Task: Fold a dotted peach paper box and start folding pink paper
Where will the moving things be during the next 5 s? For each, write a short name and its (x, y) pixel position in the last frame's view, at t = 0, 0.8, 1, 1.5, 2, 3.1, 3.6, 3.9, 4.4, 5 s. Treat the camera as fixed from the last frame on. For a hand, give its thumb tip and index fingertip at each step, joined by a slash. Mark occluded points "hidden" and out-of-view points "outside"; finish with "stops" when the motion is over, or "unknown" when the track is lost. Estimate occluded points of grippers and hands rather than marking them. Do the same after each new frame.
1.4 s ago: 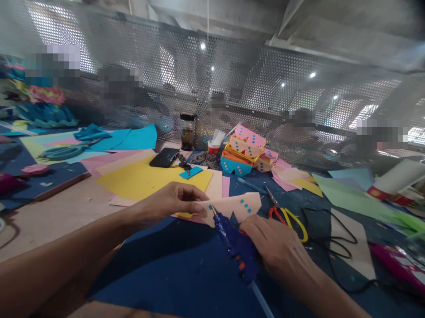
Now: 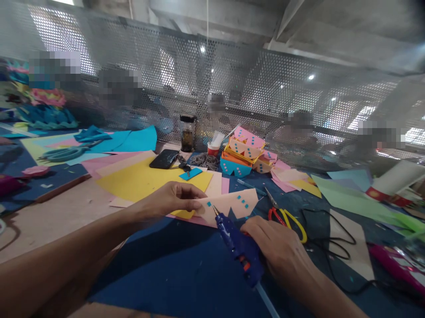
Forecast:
peach paper cutout with blue dots: (228, 202) (228, 202) (228, 202) (228, 202) (228, 202) (228, 202) (228, 201) (228, 200) (224, 196) (214, 182)
blue hot glue gun: (239, 246) (237, 244) (237, 244) (237, 244) (238, 244) (238, 245) (239, 245) (241, 244) (249, 241) (277, 221)
tiny blue paper square: (209, 204) (208, 202) (208, 202) (209, 202) (208, 203) (208, 202) (208, 202) (208, 202) (207, 197) (200, 182)
left hand: (205, 206)/(207, 202) (203, 204)/(206, 199) (203, 205)/(206, 200) (204, 205)/(207, 200) (204, 204)/(207, 200) (204, 204)/(207, 200) (203, 203)/(206, 199) (202, 203)/(206, 199) (202, 199)/(206, 195) (197, 186)/(198, 182)
right hand: (251, 238)/(242, 237) (247, 241)/(244, 242) (246, 241)/(245, 243) (249, 240)/(246, 245) (250, 240)/(247, 245) (250, 236)/(251, 248) (251, 236)/(250, 248) (251, 239)/(248, 244) (252, 240)/(246, 234) (271, 227)/(269, 222)

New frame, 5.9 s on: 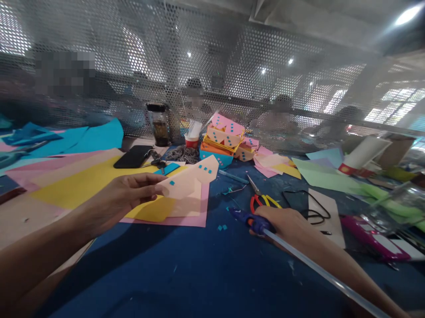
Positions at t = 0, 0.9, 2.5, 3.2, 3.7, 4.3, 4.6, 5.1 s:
peach paper cutout with blue dots: (189, 180) (191, 180) (193, 182) (195, 188) (194, 185) stops
blue hot glue gun: (252, 222) (254, 226) (264, 220) (252, 222) (243, 224) (240, 225) (237, 224) (237, 222)
tiny blue paper square: (172, 183) (174, 186) (175, 188) (177, 193) (176, 189) stops
left hand: (166, 187)/(166, 182) (169, 189)/(171, 184) (169, 192)/(172, 186) (173, 199)/(178, 191) (171, 193)/(175, 187) (169, 191)/(171, 186) stops
right hand: (256, 227)/(261, 230) (244, 231)/(247, 228) (246, 230)/(252, 230) unknown

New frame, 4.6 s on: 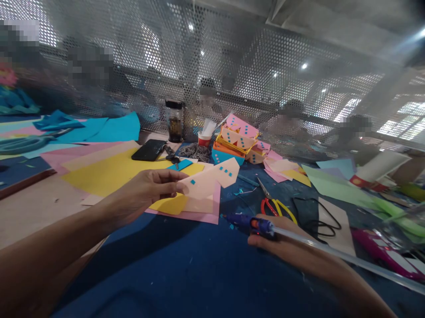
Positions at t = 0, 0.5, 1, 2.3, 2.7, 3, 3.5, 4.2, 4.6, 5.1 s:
peach paper cutout with blue dots: (209, 179) (209, 179) (209, 179) (214, 186) (214, 186) stops
blue hot glue gun: (250, 224) (249, 223) (260, 219) (234, 230) stops
tiny blue paper square: (193, 182) (193, 182) (192, 182) (196, 189) (197, 189) stops
tiny blue paper square: (222, 214) (222, 211) (222, 207) (204, 194) stops
left hand: (189, 186)/(188, 181) (189, 186)/(189, 181) (188, 186)/(188, 181) (193, 195)/(196, 187) stops
right hand: (250, 238)/(260, 241) (248, 236)/(255, 238) (256, 235)/(261, 239) (241, 236)/(233, 231) (239, 234)/(232, 229) (238, 233)/(232, 229) (239, 234)/(232, 231) (240, 237)/(231, 232) (240, 238)/(232, 234) (242, 236)/(233, 231)

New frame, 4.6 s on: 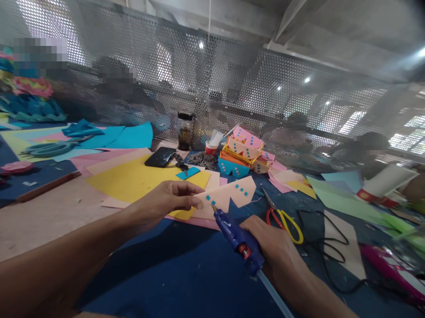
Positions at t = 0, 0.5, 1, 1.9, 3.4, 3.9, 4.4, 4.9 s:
right hand: (246, 246)/(239, 241) (249, 244)/(240, 238) (249, 244)/(241, 238) (251, 244)/(244, 238) (248, 242)/(247, 246) (250, 244)/(248, 245) (250, 244)/(249, 247) (251, 244)/(251, 247)

